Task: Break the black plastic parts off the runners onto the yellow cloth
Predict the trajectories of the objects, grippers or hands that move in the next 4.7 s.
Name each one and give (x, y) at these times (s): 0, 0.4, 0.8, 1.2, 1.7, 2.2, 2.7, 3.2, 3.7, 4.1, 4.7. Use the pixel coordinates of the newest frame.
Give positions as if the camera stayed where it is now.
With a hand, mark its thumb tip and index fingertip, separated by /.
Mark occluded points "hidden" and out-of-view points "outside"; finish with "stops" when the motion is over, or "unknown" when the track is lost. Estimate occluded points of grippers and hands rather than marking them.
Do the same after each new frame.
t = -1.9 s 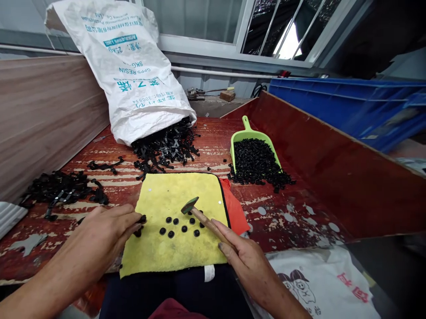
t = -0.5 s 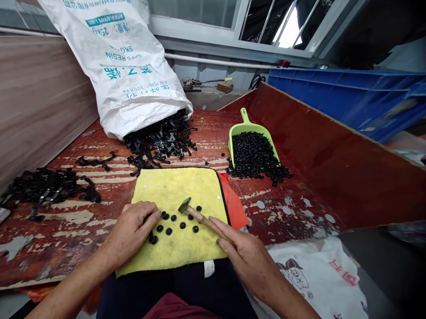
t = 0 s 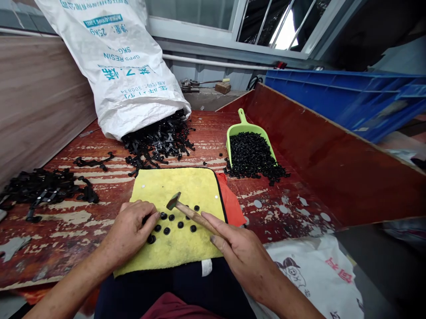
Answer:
small wooden-handled hammer: (205, 223) (197, 228) (196, 229) (200, 218) (194, 229) (199, 223) (201, 218) (244, 211) (250, 214) stops
branched black plastic runner: (147, 221) (147, 221) (147, 223) (147, 223) (147, 224) (146, 225) (148, 224) (135, 224) (104, 255) (105, 260) (126, 231)
left hand: (160, 213)/(152, 225) (159, 211)/(152, 224) (157, 212)/(154, 224) (157, 212)/(152, 225) (156, 213)/(152, 227) (157, 213)/(152, 227) (157, 214)/(153, 226) (147, 210)/(149, 214) (115, 229)/(117, 237) (112, 231)/(115, 241) (139, 218)/(137, 228)
right hand: (217, 236)/(203, 212) (211, 238)/(198, 214) (210, 240)/(197, 215) (212, 234)/(199, 209) (211, 237)/(197, 212) (211, 236)/(197, 211) (216, 230)/(203, 205) (244, 209)/(238, 200) (161, 212)/(164, 218) (220, 198)/(222, 203) (173, 217)/(173, 220)

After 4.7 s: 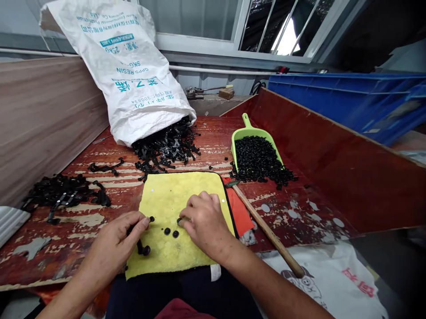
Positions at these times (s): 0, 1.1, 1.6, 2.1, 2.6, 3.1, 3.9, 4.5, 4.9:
small wooden-handled hammer: (258, 219) (258, 219) (258, 219) (258, 219) (258, 219) (258, 219) (258, 217) (242, 219) (205, 221)
branched black plastic runner: (138, 232) (148, 226) (153, 222) (147, 218) (154, 222) stops
small black plastic disc: (180, 221) (168, 218) stops
left hand: (150, 220)/(147, 230) (160, 214)/(157, 225) (165, 212)/(161, 225) (160, 209)/(157, 219) (167, 213)/(162, 225) (165, 214)/(161, 225) (166, 214)/(161, 226) (162, 215)/(163, 224) (162, 214)/(161, 225)
right hand: (182, 220)/(182, 223) (171, 217)/(171, 218) (173, 217)/(170, 217) (172, 217)/(170, 218) (172, 217)/(171, 217) (172, 217)/(172, 218) (257, 218)/(266, 221) (248, 228)/(236, 214) (216, 234)/(202, 213)

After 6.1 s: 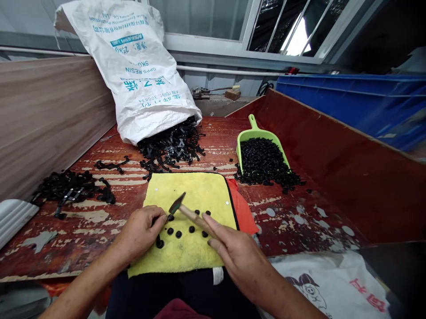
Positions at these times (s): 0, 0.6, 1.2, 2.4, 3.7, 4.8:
small wooden-handled hammer: (208, 229) (259, 215) (258, 216) (268, 227) stops
branched black plastic runner: (156, 225) (154, 225) (139, 234) (153, 252) (164, 278) (164, 261)
left hand: (167, 215)/(164, 226) (135, 217)/(132, 228) (142, 227)/(136, 230) (163, 256)/(165, 247) (161, 294)/(173, 283) (170, 258)/(177, 258)
right hand: (217, 240)/(204, 215) (259, 215)/(253, 207) (259, 216)/(252, 204) (176, 264)/(173, 272) (186, 299)/(174, 306) (169, 272)/(166, 258)

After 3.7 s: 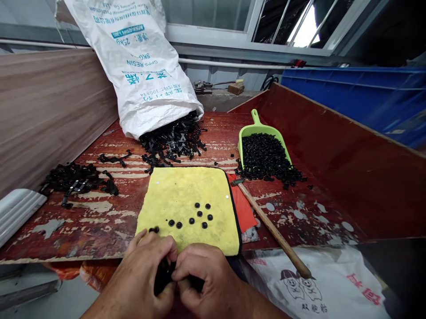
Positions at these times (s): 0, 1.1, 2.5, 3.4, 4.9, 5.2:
small wooden-handled hammer: (265, 219) (265, 219) (265, 219) (265, 217) (240, 223) (242, 233)
branched black plastic runner: (164, 263) (164, 247) (162, 218) (161, 217) (161, 215) (167, 212)
small black plastic disc: (171, 222) (171, 222) (173, 221) (172, 222) (173, 212) (181, 207)
left hand: (161, 277)/(172, 267) (170, 245)/(177, 245) (175, 218)/(168, 225) (173, 219)/(165, 224) (173, 220)/(168, 214) (180, 215)/(171, 207)
right hand: (185, 281)/(173, 287) (169, 257)/(166, 244) (179, 222)/(179, 219) (261, 227)/(253, 212) (238, 229)/(229, 204) (242, 239)/(232, 215)

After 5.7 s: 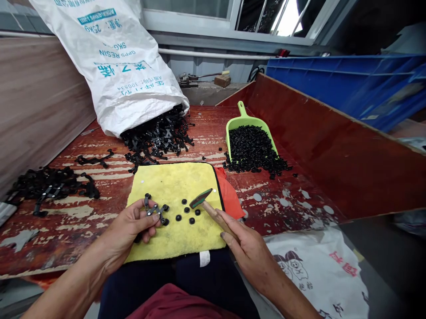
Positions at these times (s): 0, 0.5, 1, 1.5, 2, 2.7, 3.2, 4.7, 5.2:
small wooden-handled hammer: (226, 227) (219, 229) (213, 229) (212, 229) (196, 229) (237, 206) (247, 208) (246, 197) (213, 237)
branched black plastic runner: (152, 212) (152, 212) (151, 212) (152, 211) (149, 212) (146, 214) (140, 222) (150, 217) (151, 217)
small black plastic disc: (166, 222) (166, 222) (166, 222) (166, 222) (166, 222) (157, 224) (155, 231) (166, 224) (165, 224)
small black plastic disc: (178, 217) (178, 217) (178, 217) (178, 217) (178, 217) (178, 217) (172, 220) (164, 210) (164, 210)
left hand: (164, 214)/(155, 207) (165, 214)/(155, 207) (162, 214)/(155, 207) (164, 214)/(154, 208) (164, 215)/(153, 208) (157, 217)/(152, 212) (153, 224)/(146, 214) (166, 217)/(154, 210) (164, 216)/(154, 210)
right hand: (227, 232)/(217, 210) (223, 237)/(211, 213) (219, 236)/(207, 214) (218, 237)/(206, 214) (205, 238)/(190, 215) (234, 205)/(229, 198) (175, 222)/(176, 224) (246, 201)/(246, 201) (218, 246)/(203, 229)

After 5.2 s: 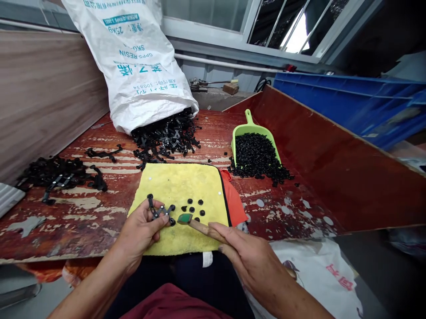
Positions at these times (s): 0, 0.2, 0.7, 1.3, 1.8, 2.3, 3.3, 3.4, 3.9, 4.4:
small wooden-handled hammer: (220, 237) (216, 234) (210, 236) (207, 237) (209, 224) (222, 214) (248, 197) stops
branched black plastic runner: (160, 213) (158, 211) (159, 213) (159, 213) (159, 211) (160, 213) (58, 175) (8, 141) hidden hidden
left hand: (173, 213)/(162, 206) (172, 214)/(163, 207) (171, 213)/(161, 208) (171, 215)/(161, 208) (169, 212)/(162, 209) (169, 213)/(162, 209) (73, 170)/(67, 176) (33, 146)/(23, 143) (145, 153)/(142, 150) (143, 158)/(141, 153)
right hand: (224, 246)/(210, 228) (218, 242)/(203, 219) (214, 240)/(201, 216) (211, 242)/(199, 218) (211, 229)/(200, 205) (223, 220)/(213, 198) (241, 199)/(237, 190) stops

